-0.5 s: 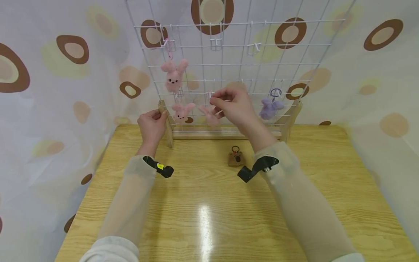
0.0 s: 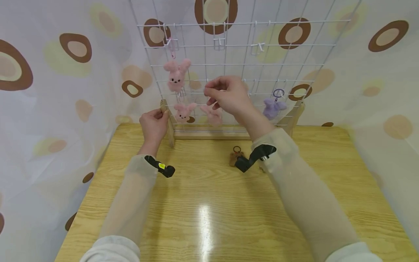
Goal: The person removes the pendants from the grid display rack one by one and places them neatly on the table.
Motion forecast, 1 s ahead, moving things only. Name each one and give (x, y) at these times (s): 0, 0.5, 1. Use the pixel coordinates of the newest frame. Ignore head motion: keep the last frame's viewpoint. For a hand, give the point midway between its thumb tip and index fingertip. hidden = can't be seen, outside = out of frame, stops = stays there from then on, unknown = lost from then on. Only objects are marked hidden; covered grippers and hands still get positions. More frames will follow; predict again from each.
right hand: (209, 91) (198, 78) (184, 64)

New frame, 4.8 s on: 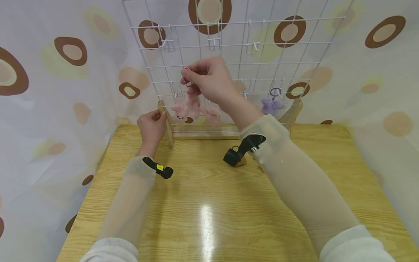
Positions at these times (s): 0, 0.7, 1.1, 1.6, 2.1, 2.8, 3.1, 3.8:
pink plush bunny keychain: (193, 105) (204, 111) (209, 118) (215, 126) (218, 135) (220, 147) (219, 156) (220, 164)
right hand: (187, 76) (200, 85) (206, 93) (213, 104) (217, 115) (219, 131) (218, 137) (219, 147)

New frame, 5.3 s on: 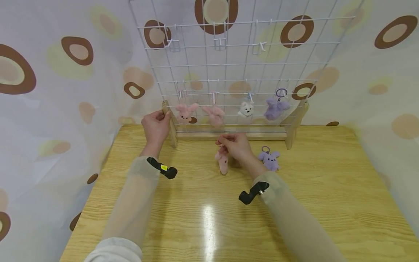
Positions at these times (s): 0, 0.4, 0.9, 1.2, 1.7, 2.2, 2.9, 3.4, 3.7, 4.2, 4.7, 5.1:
right hand: (223, 138) (224, 137) (222, 137) (220, 138) (219, 140) (221, 139) (231, 137) (243, 135) (255, 132) (275, 117) (286, 102) (285, 98)

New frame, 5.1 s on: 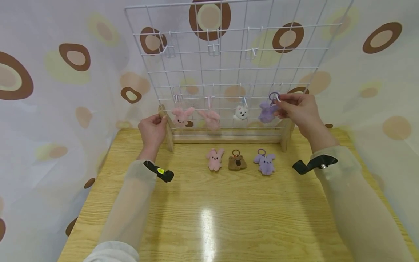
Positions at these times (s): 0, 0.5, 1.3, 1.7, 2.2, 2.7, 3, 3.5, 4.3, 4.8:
purple plush bunny keychain: (268, 112) (269, 114) (272, 118) (272, 123) (265, 132) (252, 143) (245, 147) (235, 149) (217, 158) (208, 163)
right hand: (278, 101) (280, 100) (282, 103) (283, 106) (274, 116) (260, 128) (254, 131) (243, 134) (224, 145) (213, 149)

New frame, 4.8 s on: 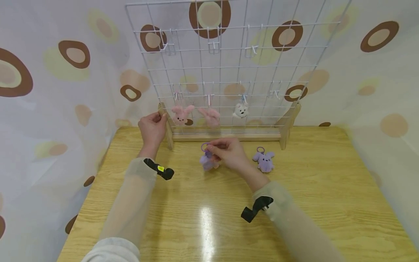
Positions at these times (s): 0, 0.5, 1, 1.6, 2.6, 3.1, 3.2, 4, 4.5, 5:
purple plush bunny keychain: (208, 161) (200, 164) (198, 166) (194, 165) (194, 159) stops
right hand: (213, 147) (207, 150) (205, 152) (201, 151) (201, 145) (201, 143) (201, 143) (202, 143) (206, 142) (215, 140)

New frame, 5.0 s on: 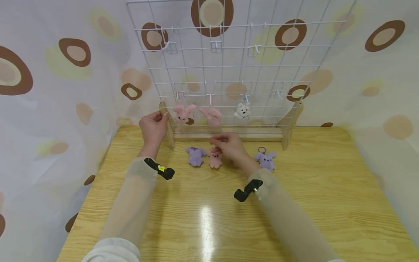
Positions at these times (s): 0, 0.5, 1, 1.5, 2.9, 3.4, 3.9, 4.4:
right hand: (217, 139) (228, 135) (238, 125) (248, 110) (245, 103) (244, 102) (246, 102) (247, 105)

